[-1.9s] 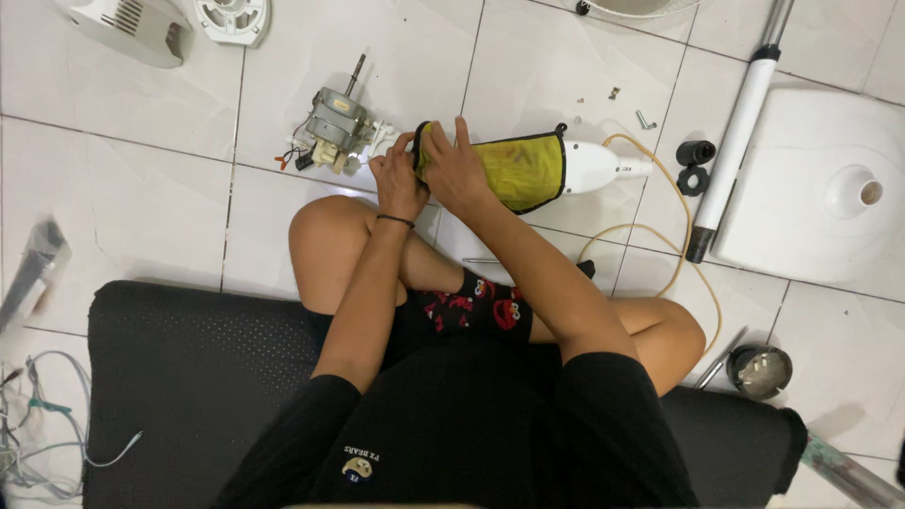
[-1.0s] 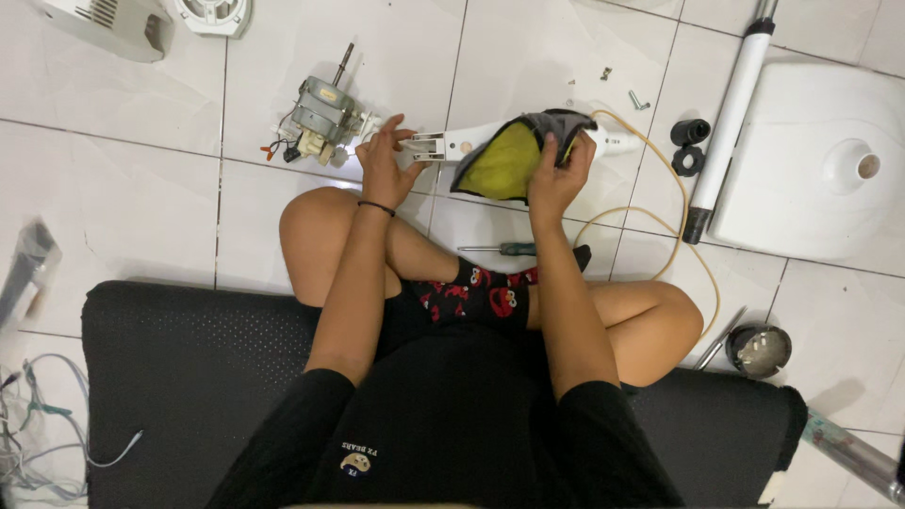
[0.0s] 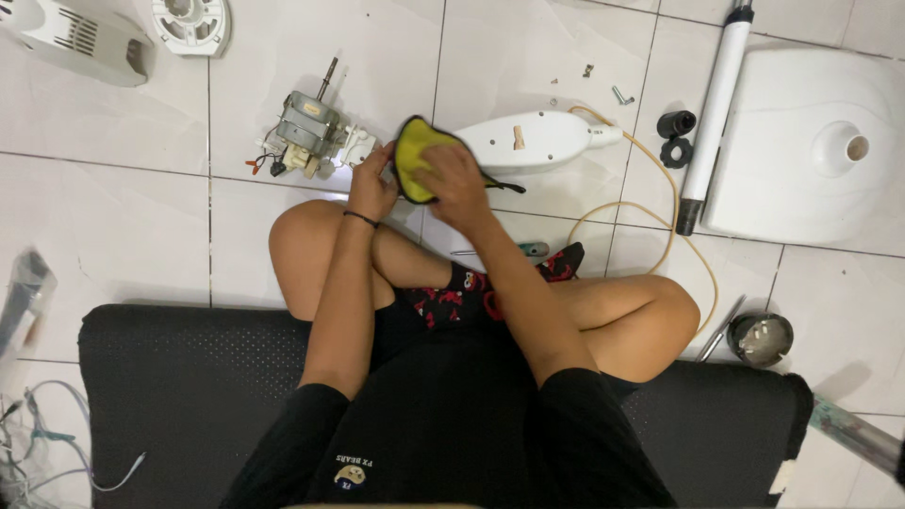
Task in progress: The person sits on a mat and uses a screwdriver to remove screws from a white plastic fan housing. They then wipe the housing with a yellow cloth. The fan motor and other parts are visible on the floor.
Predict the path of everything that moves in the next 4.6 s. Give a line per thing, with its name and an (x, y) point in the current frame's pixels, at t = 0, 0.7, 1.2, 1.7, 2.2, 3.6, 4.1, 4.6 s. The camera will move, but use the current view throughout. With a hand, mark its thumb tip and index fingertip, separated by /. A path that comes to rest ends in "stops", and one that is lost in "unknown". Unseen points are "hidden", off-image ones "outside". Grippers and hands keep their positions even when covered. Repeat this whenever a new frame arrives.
yellow and grey cloth: (427, 160) (462, 151) (529, 152) (568, 158) (656, 221) (590, 176) (590, 182) (588, 193)
white plastic fan housing: (509, 144) (518, 145) (511, 147) (505, 154) (531, 160) (518, 177) stops
left hand: (395, 173)/(396, 139) (410, 174)/(402, 144) (409, 176)/(406, 149) (408, 185)/(401, 157) (500, 193)/(487, 126) (493, 204)/(489, 158) stops
right hand: (433, 193)/(419, 172) (432, 170)/(434, 136) (495, 162)/(504, 122) (550, 156)/(576, 124) (710, 225)/(693, 219) (544, 184)/(566, 161) (540, 187)/(559, 170) (542, 199)/(564, 182)

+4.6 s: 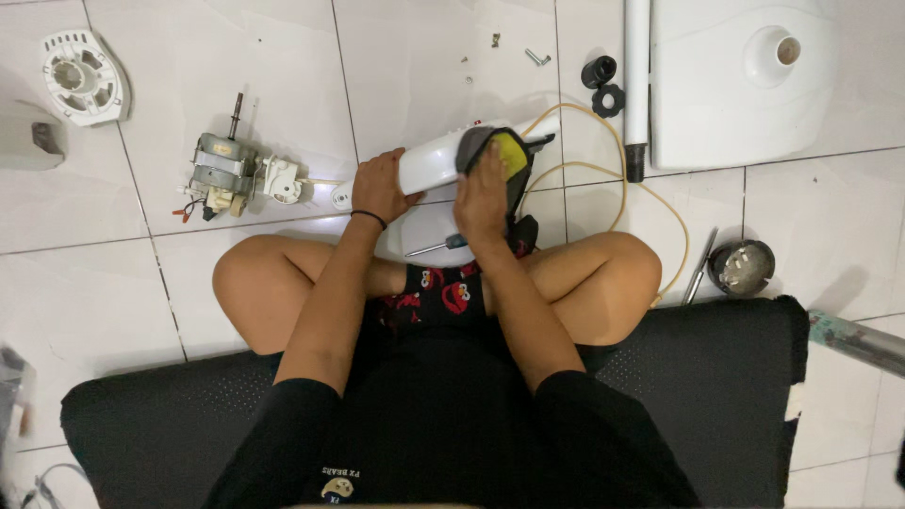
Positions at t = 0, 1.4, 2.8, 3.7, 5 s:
yellow and grey cloth: (501, 160) (476, 201) (566, 194) (525, 188) (519, 169)
white plastic fan housing: (437, 161) (438, 157) (442, 169) (438, 179) (450, 183)
left hand: (420, 196)/(404, 152) (398, 186)/(377, 151) (452, 190)/(446, 138) (443, 195)/(461, 160) (449, 210)/(469, 157)
right hand: (458, 176)/(474, 155) (522, 162)/(509, 146) (601, 219)/(590, 174) (522, 212)/(530, 199) (542, 186)/(540, 171)

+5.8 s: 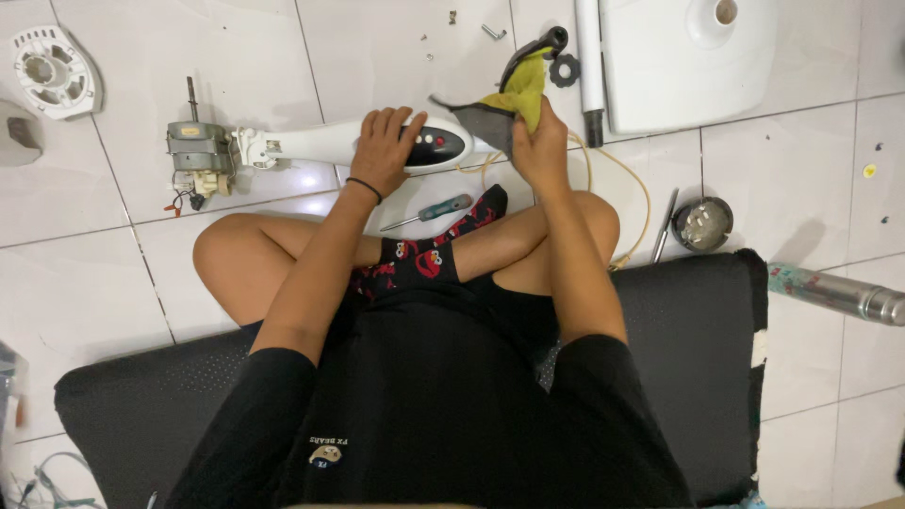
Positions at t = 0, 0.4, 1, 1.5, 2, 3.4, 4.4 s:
yellow and grey cloth: (509, 102) (450, 121) (450, 129) (439, 126) (377, 135) (385, 108) (474, 96)
white plastic fan housing: (396, 144) (397, 154) (392, 159) (390, 164) (414, 159) (396, 130) (398, 126)
left hand: (404, 158)/(421, 115) (414, 152)/(421, 118) (349, 192)/(335, 151) (350, 194)/(334, 161) (350, 188)/(336, 158) (332, 153)/(324, 134) (319, 143)/(320, 128)
right hand: (521, 117)/(521, 96) (453, 166)/(460, 123) (450, 156)/(460, 130) (416, 137)/(421, 127) (342, 169)/(344, 151) (359, 136)/(357, 113) (461, 104)/(463, 89)

